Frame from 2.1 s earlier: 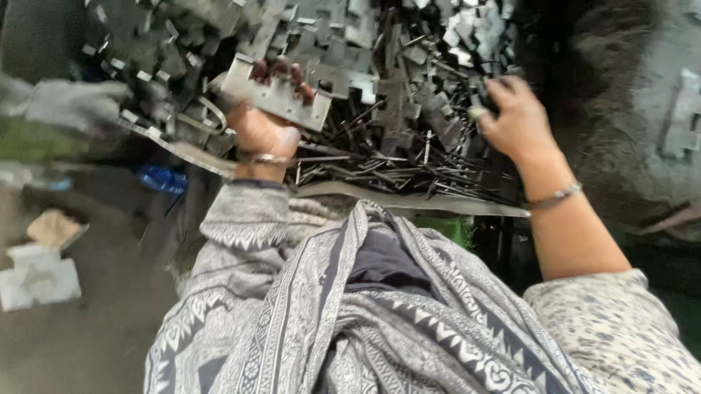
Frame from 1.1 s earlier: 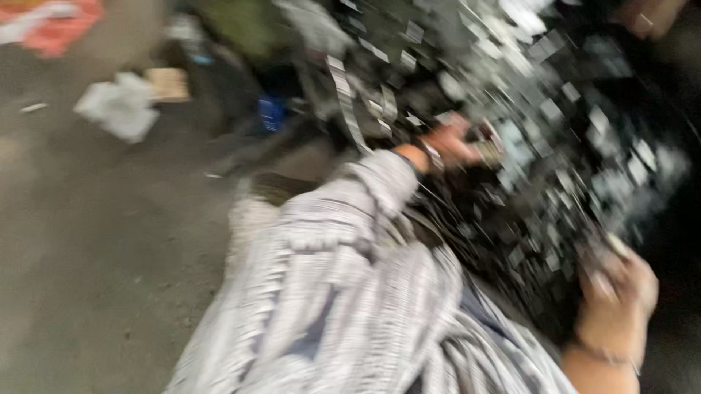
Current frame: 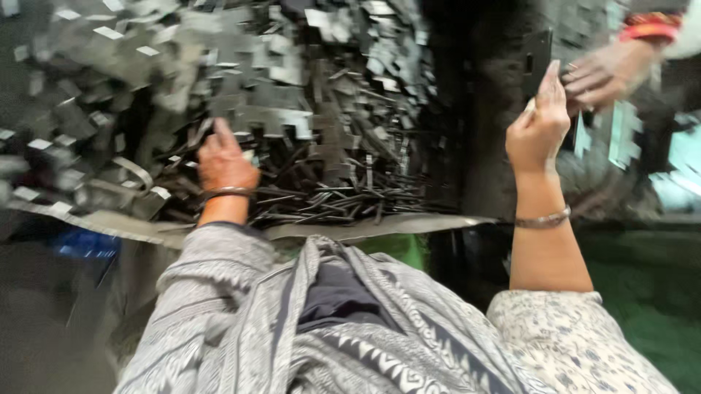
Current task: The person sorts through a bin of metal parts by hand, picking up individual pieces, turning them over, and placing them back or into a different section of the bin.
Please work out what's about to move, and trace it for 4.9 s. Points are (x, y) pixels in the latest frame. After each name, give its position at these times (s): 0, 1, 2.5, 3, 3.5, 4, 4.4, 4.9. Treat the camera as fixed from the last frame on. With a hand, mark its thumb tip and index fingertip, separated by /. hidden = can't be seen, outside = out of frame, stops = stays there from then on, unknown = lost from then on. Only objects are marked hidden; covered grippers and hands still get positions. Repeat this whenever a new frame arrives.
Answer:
notched metal hinge plate: (261, 118) (170, 131) (280, 160) (472, 86) (590, 110) hidden hidden hidden
notched metal hinge plate: hidden (334, 139) (296, 171) (476, 89) (591, 113) hidden hidden hidden
notched metal hinge plate: hidden (275, 117) (275, 117) (267, 132) (294, 145) (227, 117) (236, 116) (300, 143)
notched metal hinge plate: hidden hidden (339, 150) (339, 150) (339, 150) (339, 150) (333, 148) (374, 114)
left hand: (240, 157)/(215, 115) (212, 148)/(172, 97) (272, 140)/(294, 141) (254, 140)/(220, 115) (266, 169)/(268, 151) (240, 150)/(233, 117) (273, 132)/(263, 110) (311, 148)/(304, 143)
right hand: (537, 105)/(561, 63) (341, 145)/(326, 85) (309, 186)/(276, 151) (477, 115)/(493, 75) (579, 139)/(595, 107) (408, 137)/(407, 108) (343, 150)/(345, 108) (417, 113)/(416, 94)

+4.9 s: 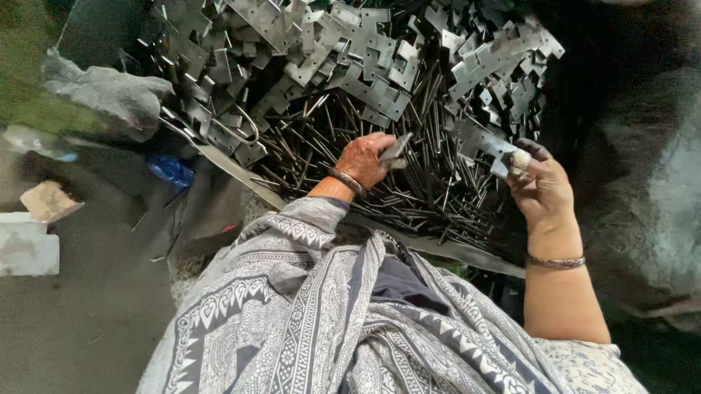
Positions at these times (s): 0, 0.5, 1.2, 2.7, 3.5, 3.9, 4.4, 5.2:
notched metal hinge plate: (394, 150) (382, 130) outside outside outside outside outside hidden
notched metal hinge plate: (484, 146) (409, 153) outside outside outside outside outside hidden
notched metal hinge plate: (372, 93) (372, 93) (384, 94) (327, 145) (322, 147) (317, 156) (309, 150) (280, 135)
bunch of metal hinge plates: hidden hidden hidden hidden (527, 164) (502, 184) (421, 152) (425, 150)
left hand: (397, 157)/(391, 151) (386, 121)/(401, 120) (379, 112)/(347, 69) (306, 111)/(313, 96) (325, 154)/(326, 138) (323, 157)/(326, 148) (312, 152)/(316, 149) (272, 114)/(282, 115)
right hand: (514, 156)/(518, 139) (420, 169)/(421, 144) outside (536, 137)/(574, 104) (536, 178)/(544, 163) (526, 191)/(523, 175) (464, 173)/(476, 147) (433, 192)/(430, 163)

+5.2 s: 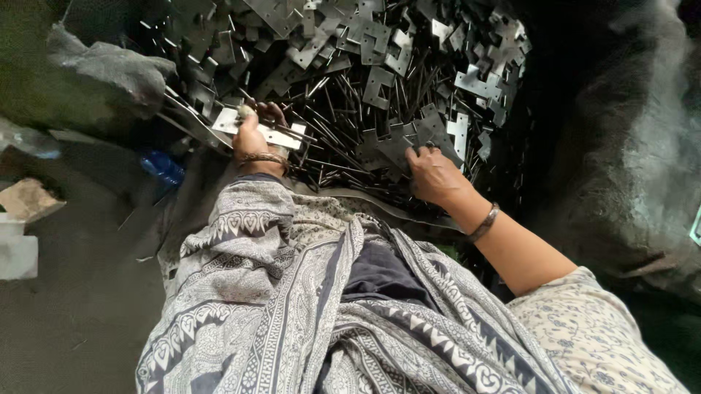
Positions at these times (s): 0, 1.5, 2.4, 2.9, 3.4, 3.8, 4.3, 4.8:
notched metal hinge plate: (260, 128) (443, 124) (652, 193) hidden hidden hidden hidden hidden
bunch of metal hinge plates: (407, 142) (373, 163) stops
notched metal hinge plate: (429, 134) (444, 124) (652, 193) hidden hidden hidden hidden hidden
notched metal hinge plate: hidden hidden (275, 99) (232, 102) (302, 134) (248, 114) (314, 153) (494, 133)
notched metal hinge plate: hidden hidden hidden (388, 147) (416, 152) (423, 156) (364, 139) (496, 133)
notched metal hinge plate: (379, 88) (379, 88) (379, 88) (379, 88) (379, 88) (379, 88) (379, 88) (357, 97)
left hand: (250, 107)/(261, 108) (289, 98)/(253, 73) (282, 121)/(272, 109) (258, 95)/(253, 70) (312, 129)/(311, 122) (289, 114)/(281, 104) (330, 134)/(346, 120) (357, 148)/(372, 109)
right hand: (416, 184)/(413, 155) (461, 141)/(456, 117) (567, 166)/(585, 149) (394, 166)/(408, 131) (453, 147)/(440, 128) (436, 151)/(435, 129) (389, 159)/(382, 113) (510, 163)/(515, 130)

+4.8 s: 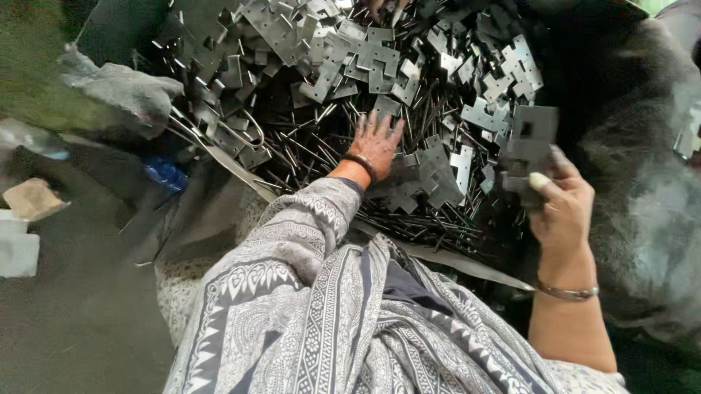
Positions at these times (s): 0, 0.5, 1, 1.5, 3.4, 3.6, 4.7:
notched metal hinge plate: (529, 151) (667, 207) (656, 219) (656, 219) hidden hidden hidden
notched metal hinge plate: (531, 151) (667, 207) (656, 219) (656, 219) hidden hidden hidden
notched metal hinge plate: (386, 109) (385, 115) (355, 116) (304, 88) hidden (659, 161) hidden
notched metal hinge plate: hidden hidden (406, 155) (405, 163) hidden (660, 161) hidden
left hand: (382, 158)/(399, 121) (374, 143)/(380, 131) (328, 147)/(322, 120) (307, 102)/(303, 91) (272, 135)/(268, 132) (263, 138)/(258, 135) (352, 133)/(340, 138)
right hand: (535, 181)/(540, 150) (646, 227)/(684, 213) (404, 170)/(403, 129) (431, 166)/(424, 150) (649, 177)/(670, 158) (640, 172)/(668, 153) (438, 178)/(419, 158)

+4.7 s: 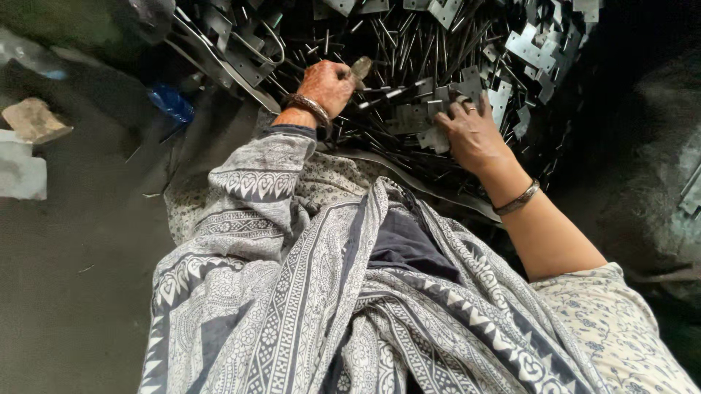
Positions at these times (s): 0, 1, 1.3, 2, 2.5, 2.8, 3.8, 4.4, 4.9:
notched metal hinge plate: (356, 74) (316, 102) (326, 110) (295, 72) (314, 91) (343, 95) outside (695, 179) (695, 179)
notched metal hinge plate: (462, 96) (469, 110) (483, 113) (472, 116) (454, 106) (478, 85) outside (695, 179) (695, 179)
notched metal hinge plate: hidden (382, 103) (382, 103) (382, 103) (382, 103) (382, 103) (393, 101) (377, 87) (346, 91)
left hand: (364, 80)/(351, 86) (312, 100)/(322, 95) (310, 107)/(331, 101) (309, 64)/(314, 64) (334, 91)/(340, 93) (356, 85)/(366, 64) (365, 125)/(365, 92) (361, 104)/(363, 78) (340, 69)/(340, 62)
right hand: (457, 138)/(438, 115) (496, 117)/(485, 103) (489, 121)/(484, 111) (464, 134)/(481, 104) (441, 124)/(468, 85) (497, 64)/(514, 44) (687, 131)/outside (464, 138)/(471, 92) (445, 125)/(422, 102)

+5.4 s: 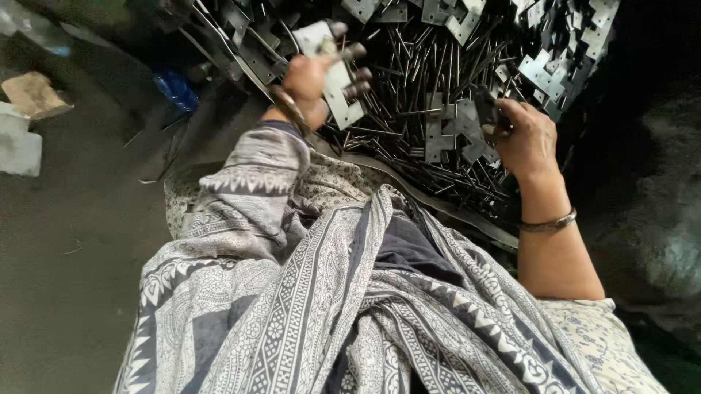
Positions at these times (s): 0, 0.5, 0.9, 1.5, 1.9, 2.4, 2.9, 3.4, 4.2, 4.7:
notched metal hinge plate: (329, 74) (370, 125) (353, 78) (416, 132) (685, 137) hidden hidden hidden hidden hidden
notched metal hinge plate: (487, 112) (505, 105) (489, 128) (420, 141) (678, 139) hidden hidden hidden hidden hidden
bent metal wire loop: (277, 41) (277, 41) (277, 41) (277, 41) hidden hidden hidden (363, 123) (380, 78) (420, 24)
left hand: (335, 52)/(341, 38) (381, 131)/(381, 128) (365, 81)/(373, 69) (426, 105)/(434, 117) (329, 67)/(299, 34) (311, 81)/(291, 29) (383, 92)/(365, 68) (453, 189)/(442, 168) (448, 183)/(454, 160) (333, 57)/(322, 23)
right hand: (497, 126)/(497, 101) (511, 111)/(502, 101) (487, 135)/(486, 113) (427, 160)/(416, 111) (671, 172)/(686, 148) (689, 195)/outside (523, 134)/(518, 119) (430, 139)/(411, 124) (409, 159)/(388, 126) (438, 85)/(421, 8)

